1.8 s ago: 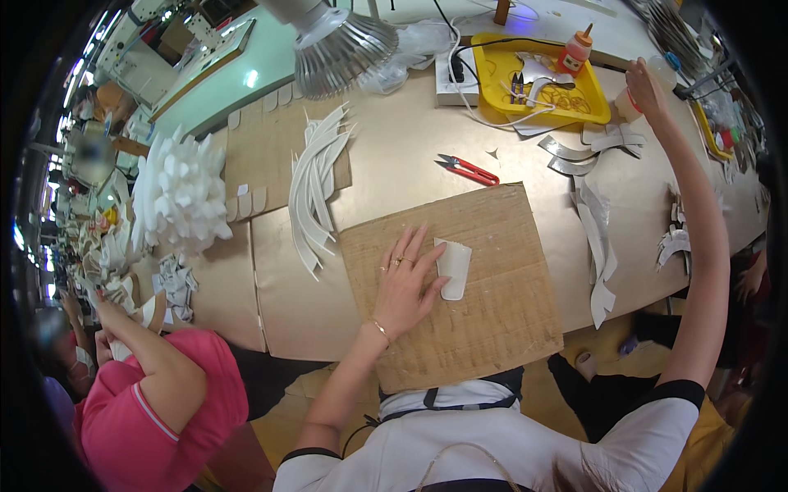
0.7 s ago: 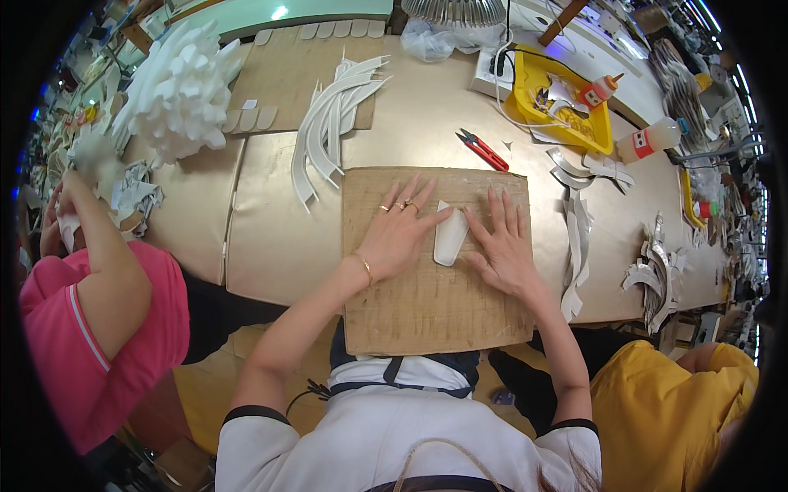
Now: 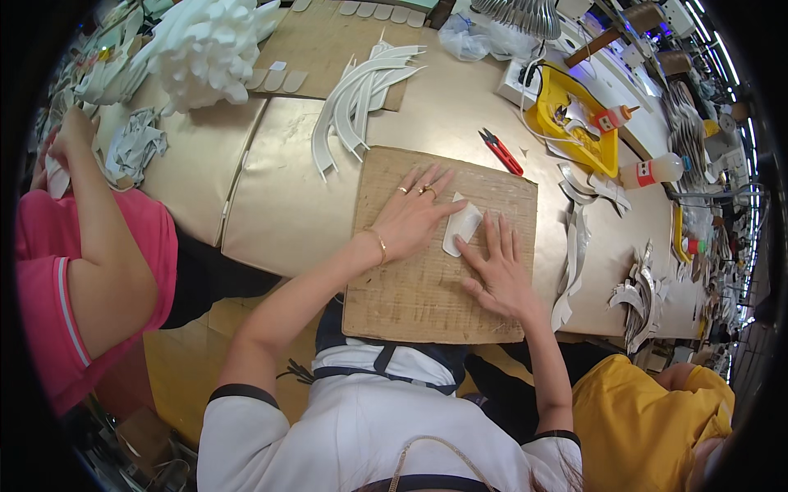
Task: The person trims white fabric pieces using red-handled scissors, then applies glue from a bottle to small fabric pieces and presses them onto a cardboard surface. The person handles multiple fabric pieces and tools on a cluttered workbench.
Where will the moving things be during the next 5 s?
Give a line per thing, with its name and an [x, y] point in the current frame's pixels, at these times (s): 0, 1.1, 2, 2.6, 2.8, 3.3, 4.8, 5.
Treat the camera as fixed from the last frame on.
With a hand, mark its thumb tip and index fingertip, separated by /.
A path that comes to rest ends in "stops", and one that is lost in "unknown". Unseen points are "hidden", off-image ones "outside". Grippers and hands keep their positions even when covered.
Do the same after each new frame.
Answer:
left hand: [433, 217]/[463, 202] [412, 233]/[429, 211] [426, 240]/[452, 219] [409, 230]/[436, 219] [411, 230]/[439, 219] [411, 232]/[435, 222] [415, 229]/[433, 215] [405, 220]/[425, 213]

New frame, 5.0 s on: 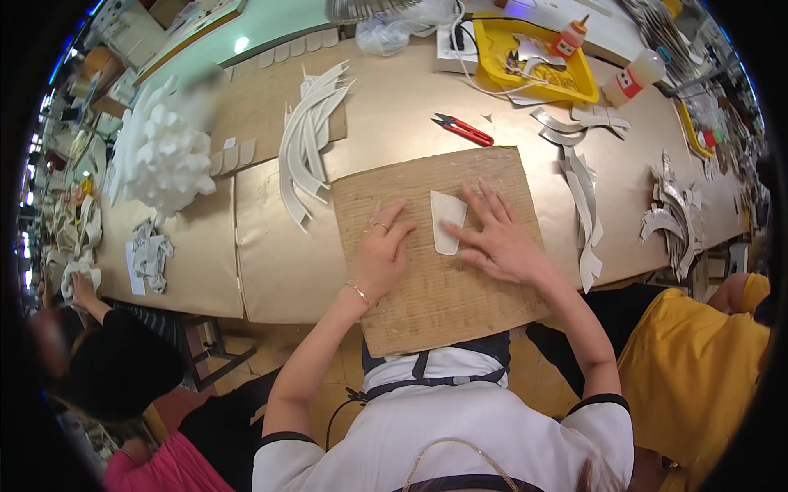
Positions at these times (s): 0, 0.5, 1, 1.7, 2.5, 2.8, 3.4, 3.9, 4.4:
white tapered fabric piece: [447, 221] [447, 221] [447, 221] [447, 221] [460, 239] [461, 243] [450, 210] [389, 149] [408, 107]
left hand: [399, 238]/[414, 224] [396, 236]/[412, 226] [396, 237]/[412, 225] [383, 227]/[398, 209] [411, 227]/[411, 193] [448, 235]/[443, 194] [433, 203]/[423, 166] [376, 145]/[370, 121] [397, 105]/[390, 84]
right hand: [464, 252]/[450, 226] [444, 228]/[435, 198] [450, 252]/[438, 219] [457, 249]/[451, 212] [478, 220]/[487, 169] [479, 226]/[498, 178] [474, 295]/[470, 261] [563, 238]/[566, 219] [584, 236]/[592, 217]

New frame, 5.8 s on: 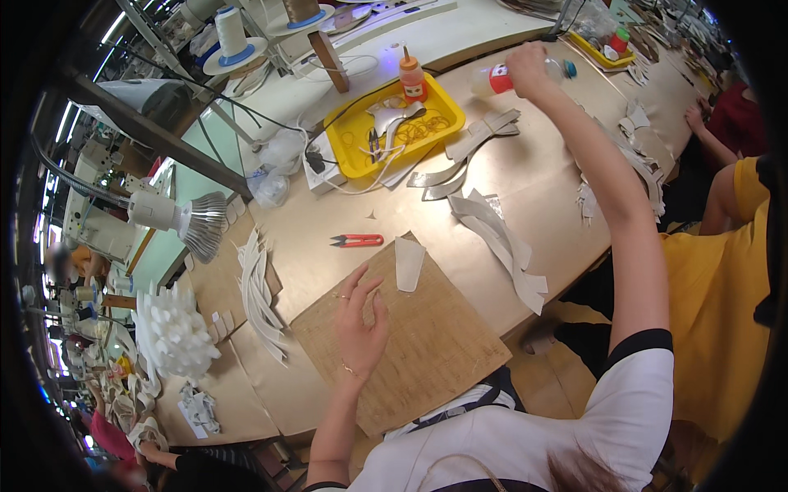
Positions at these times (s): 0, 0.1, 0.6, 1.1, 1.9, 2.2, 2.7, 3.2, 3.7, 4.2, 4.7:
white tapered fabric piece: [464, 144] [464, 144] [464, 144] [464, 144] [442, 157] [434, 306] [422, 346] [423, 354] [422, 356] [424, 355] [418, 346]
clear glue bottle with red label and blue cap: [520, 76] [525, 86] [572, 194] [548, 244] [534, 249] [542, 244] [516, 272] [485, 297] [503, 291] [495, 313] [483, 336]
left hand: [376, 299]/[377, 279] [384, 299]/[386, 281] [414, 256]/[416, 238] [468, 183]/[463, 180] [426, 169]/[423, 168] [418, 313]/[423, 296] [421, 351]/[428, 320] [421, 366]/[438, 322] [420, 370]/[439, 323] [421, 373]/[435, 315] [386, 331]/[426, 304]
right hand: [526, 86]/[521, 67] [533, 102]/[538, 93] [589, 173]/[539, 176] [559, 236]/[524, 222] [541, 234]/[510, 236] [552, 232]/[521, 227] [495, 287]/[510, 226] [443, 320]/[484, 245] [464, 314]/[501, 239] [455, 326]/[496, 248] [433, 350]/[481, 269]

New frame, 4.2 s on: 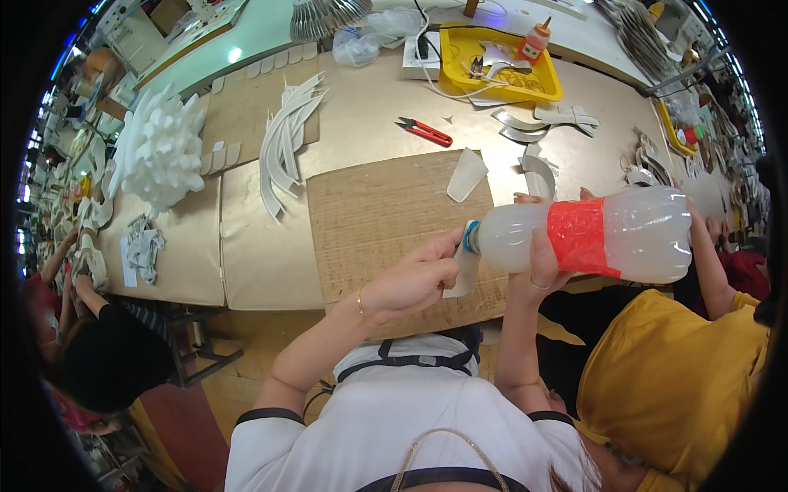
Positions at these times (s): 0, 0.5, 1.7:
white tapered fabric piece: [463, 262] [467, 247] [448, 216]
left hand: [456, 278]/[487, 228] [451, 212]/[496, 208] [436, 203]/[461, 208]
right hand: [537, 231]/[583, 189] [505, 246]/[573, 196] [551, 241]/[586, 187]

